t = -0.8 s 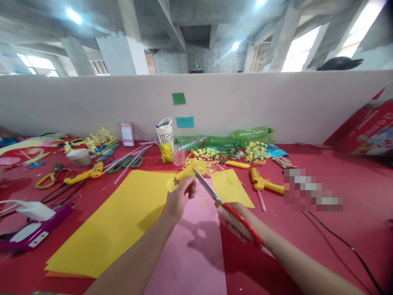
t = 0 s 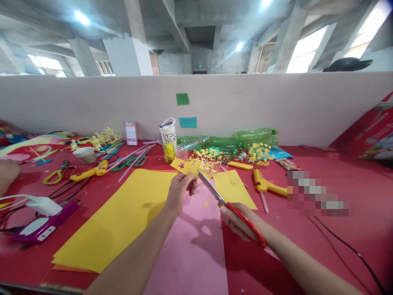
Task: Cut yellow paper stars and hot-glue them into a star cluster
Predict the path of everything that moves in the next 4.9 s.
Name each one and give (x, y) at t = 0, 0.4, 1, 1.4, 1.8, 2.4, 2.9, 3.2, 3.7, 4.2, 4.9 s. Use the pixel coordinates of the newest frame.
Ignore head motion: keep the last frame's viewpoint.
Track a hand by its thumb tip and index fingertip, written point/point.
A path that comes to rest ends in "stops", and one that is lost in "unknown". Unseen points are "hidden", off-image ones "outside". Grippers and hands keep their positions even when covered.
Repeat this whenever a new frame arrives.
yellow paper strip with star cutouts: (186, 168) (186, 167) (191, 160) (192, 162) (192, 162) (193, 161) (192, 162) (184, 167) (184, 169) (184, 169) (192, 161)
left hand: (194, 175)/(195, 182) (193, 175)/(195, 182) (193, 174)/(195, 180) (192, 175)/(194, 181) (192, 175)/(194, 182) (192, 175)/(193, 181) (192, 175)/(192, 182) (194, 176)/(197, 187) (196, 179)/(197, 191) (195, 179)/(195, 191) (192, 174)/(194, 181)

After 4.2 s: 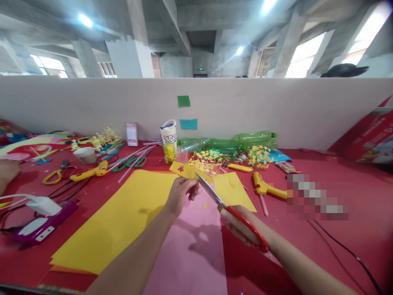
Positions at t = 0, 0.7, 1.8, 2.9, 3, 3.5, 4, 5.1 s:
yellow paper strip with star cutouts: (185, 170) (193, 162) (196, 164) (200, 166) (200, 166) (203, 169) (204, 169) (206, 171)
left hand: (196, 181)/(196, 192) (193, 176)/(195, 182) stops

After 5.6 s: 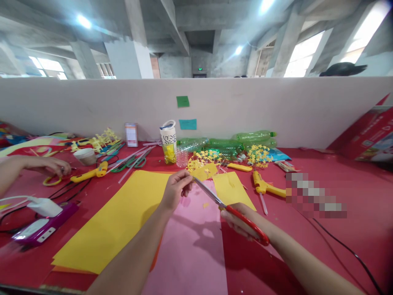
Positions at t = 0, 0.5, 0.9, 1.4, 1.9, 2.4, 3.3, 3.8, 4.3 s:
yellow paper strip with star cutouts: (204, 172) (204, 172) (197, 165) (199, 165) (198, 165) (203, 167) (204, 174) (205, 175) (198, 169)

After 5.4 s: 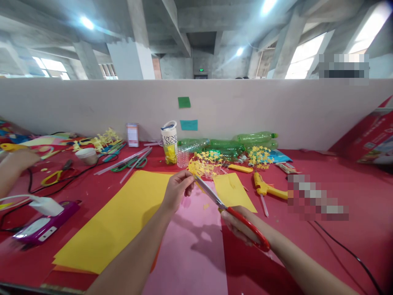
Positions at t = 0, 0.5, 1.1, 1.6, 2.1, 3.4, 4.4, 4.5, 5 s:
red-handled scissors: (226, 208) (226, 208) (226, 209) (225, 209) (225, 209) (255, 182) (250, 186) (241, 190) (226, 208)
yellow paper strip with star cutouts: (199, 170) (198, 170) (205, 176) (208, 178) (210, 177) (224, 202) (216, 192) (206, 182) (199, 176)
left hand: (193, 178)/(193, 183) (193, 178)/(192, 183) (194, 178)/(194, 186) (195, 179)/(195, 186) (196, 179)/(196, 188) (210, 203)/(207, 209) (215, 194)/(216, 201) (205, 186)/(207, 191) (198, 180)/(199, 183)
right hand: (223, 212)/(233, 230) (222, 212)/(234, 230) (219, 215)/(231, 228) (219, 212)/(229, 227) (218, 212)/(231, 228) (234, 194)/(240, 193) (234, 194)/(241, 203) (231, 198)/(240, 206) (220, 217)/(233, 224)

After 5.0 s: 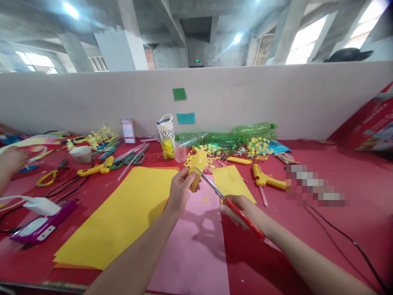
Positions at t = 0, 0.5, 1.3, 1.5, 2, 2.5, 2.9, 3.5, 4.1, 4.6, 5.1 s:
yellow paper strip with star cutouts: (197, 170) (195, 170) (194, 171) (194, 170) (193, 171) (193, 172) (195, 173) (195, 178) (193, 177) (193, 176) (196, 174)
left hand: (196, 173)/(197, 177) (195, 173)/(197, 176) (196, 173)/(197, 176) (196, 173)/(198, 175) (196, 173)/(197, 175) (191, 171)/(190, 177) (193, 173)/(196, 177) (191, 174)/(191, 181) (190, 174)/(190, 181) (191, 173)/(190, 180) (194, 174)/(197, 183)

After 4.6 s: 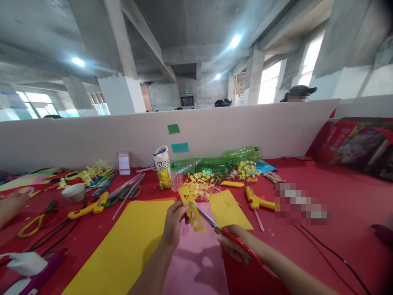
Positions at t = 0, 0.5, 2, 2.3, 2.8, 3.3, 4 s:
yellow paper strip with star cutouts: (191, 208) (193, 206) (193, 206) (187, 206) (189, 207) (193, 200) (187, 201)
right hand: (216, 235)/(232, 250) (217, 236)/(228, 252) (215, 236)/(229, 247) (215, 239)/(229, 247) (218, 237)/(232, 249) (224, 227)/(236, 256) (216, 235)/(228, 251)

